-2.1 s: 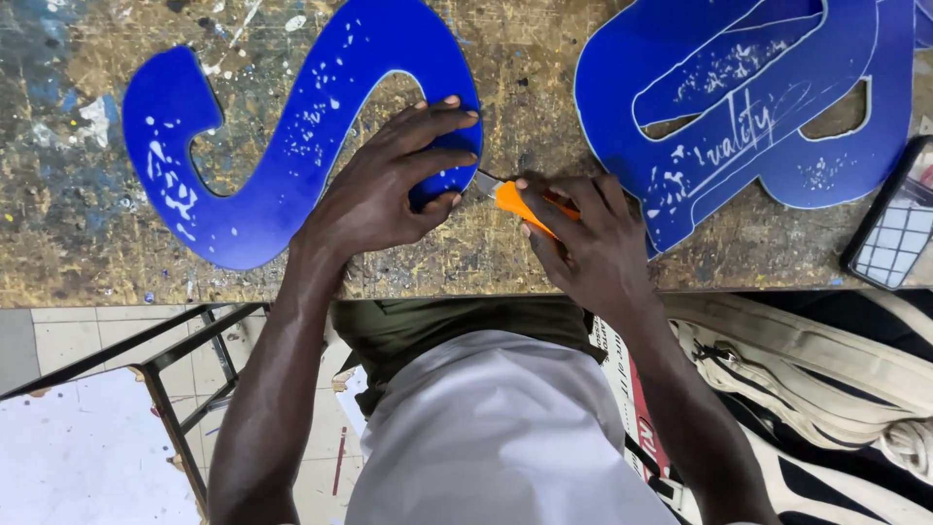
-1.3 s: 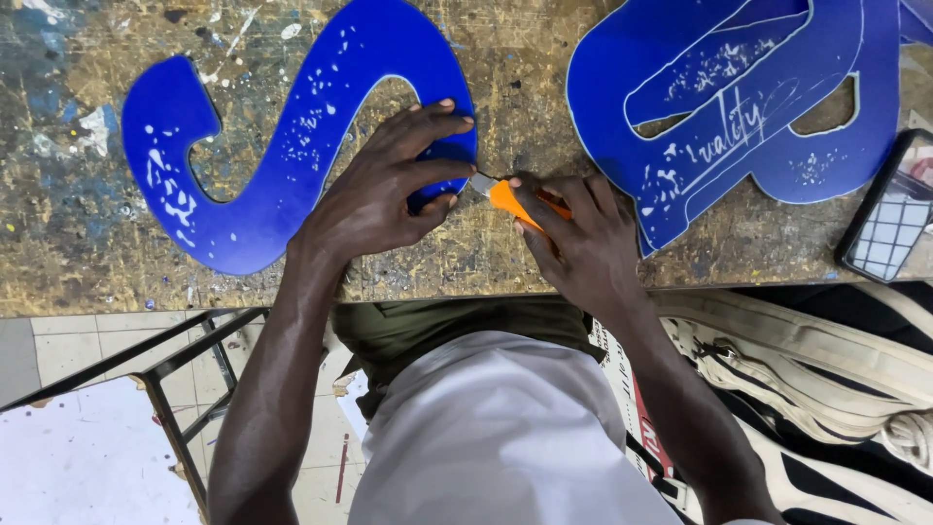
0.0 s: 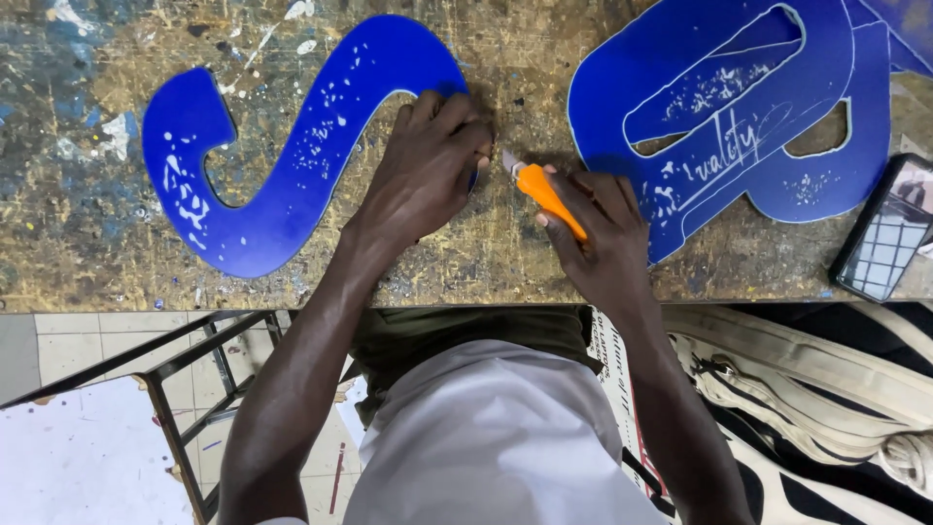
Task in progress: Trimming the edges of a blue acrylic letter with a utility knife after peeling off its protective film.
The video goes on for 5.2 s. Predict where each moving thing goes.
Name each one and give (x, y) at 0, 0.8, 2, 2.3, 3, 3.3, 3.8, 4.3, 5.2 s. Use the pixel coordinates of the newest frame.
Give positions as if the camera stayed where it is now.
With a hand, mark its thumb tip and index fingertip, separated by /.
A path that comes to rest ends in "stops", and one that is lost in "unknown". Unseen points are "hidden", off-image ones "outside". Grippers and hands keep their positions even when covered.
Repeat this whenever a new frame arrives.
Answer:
orange utility knife: (548, 195) (530, 192) (527, 180) (529, 172) (542, 138) (532, 159) (528, 162) (530, 156) (533, 140)
left hand: (466, 154)/(484, 150) (455, 84)/(464, 85) (460, 134)/(482, 146) (458, 139)/(486, 142) (453, 149)/(488, 92) (462, 117)/(482, 72) (479, 110)/(474, 97) (478, 118)/(474, 99) (481, 122)/(468, 107)
right hand: (546, 212)/(549, 173) (532, 205)/(524, 167) (528, 192)/(520, 156) (528, 184)/(524, 148) (538, 154)/(543, 111) (532, 172)/(529, 133) (529, 174)/(520, 136) (529, 170)/(523, 132) (556, 154)/(525, 117)

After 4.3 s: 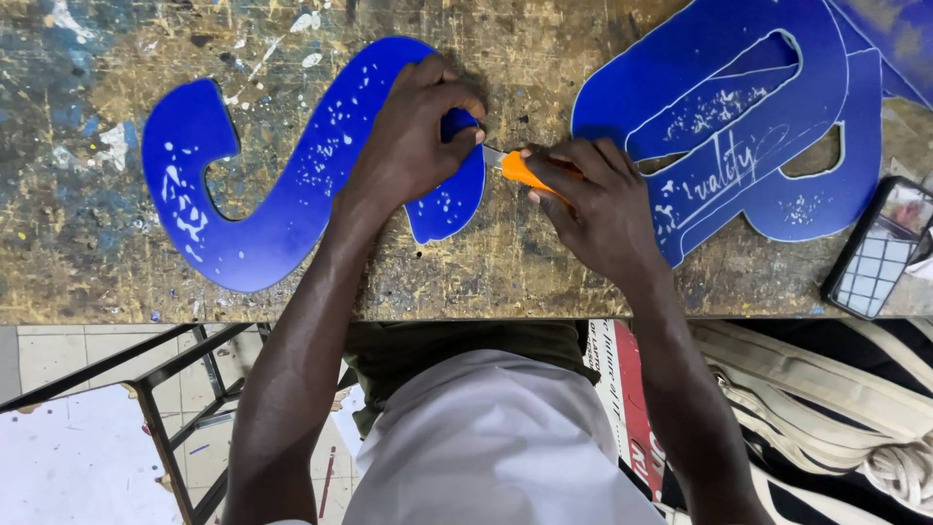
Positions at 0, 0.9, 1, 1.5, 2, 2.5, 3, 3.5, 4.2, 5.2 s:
orange utility knife: (535, 175) (538, 159) (537, 160) (539, 175) (524, 201) (513, 205) (511, 206) (506, 201) (506, 201) (505, 208)
left hand: (484, 135)/(480, 118) (487, 139)/(475, 125) (486, 140)/(474, 126) (482, 113)/(476, 113) (483, 131)/(469, 115) (475, 124)/(467, 113) (479, 124)/(469, 112) (480, 121)/(469, 111) stops
right hand: (534, 189)/(529, 152) (560, 173)/(531, 137) (558, 172)/(532, 138) (537, 184)/(525, 140) (521, 197)/(514, 154) (513, 193)/(507, 149) (509, 189)/(505, 146) (501, 192)/(498, 148) (500, 203)/(494, 158) (502, 232)/(496, 164)

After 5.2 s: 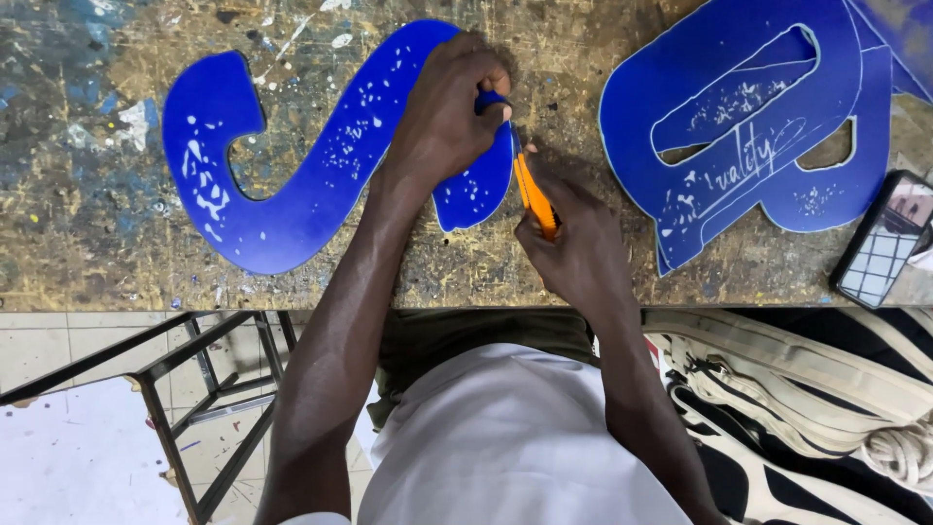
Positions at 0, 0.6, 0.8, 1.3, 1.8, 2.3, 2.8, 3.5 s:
blue acrylic letter S: (341, 149) (343, 150) (343, 150) (347, 149) (318, 168) stops
orange utility knife: (535, 197) (535, 204) (538, 203) (584, 188) (546, 197) (540, 194) (552, 190) (540, 189)
left hand: (513, 106)/(500, 98) (512, 107)/(501, 101) (509, 109)/(496, 103) (506, 137)/(510, 113) (468, 177)/(472, 169) (471, 180)/(486, 168) (474, 174)/(490, 162) (471, 174)/(487, 179)
right hand: (532, 220)/(527, 152) (532, 227)/(525, 162) (536, 227)/(530, 162) (573, 202)/(573, 142) (554, 223)/(531, 182) (552, 213)/(527, 180) (559, 195)/(541, 167) (544, 203)/(524, 181)

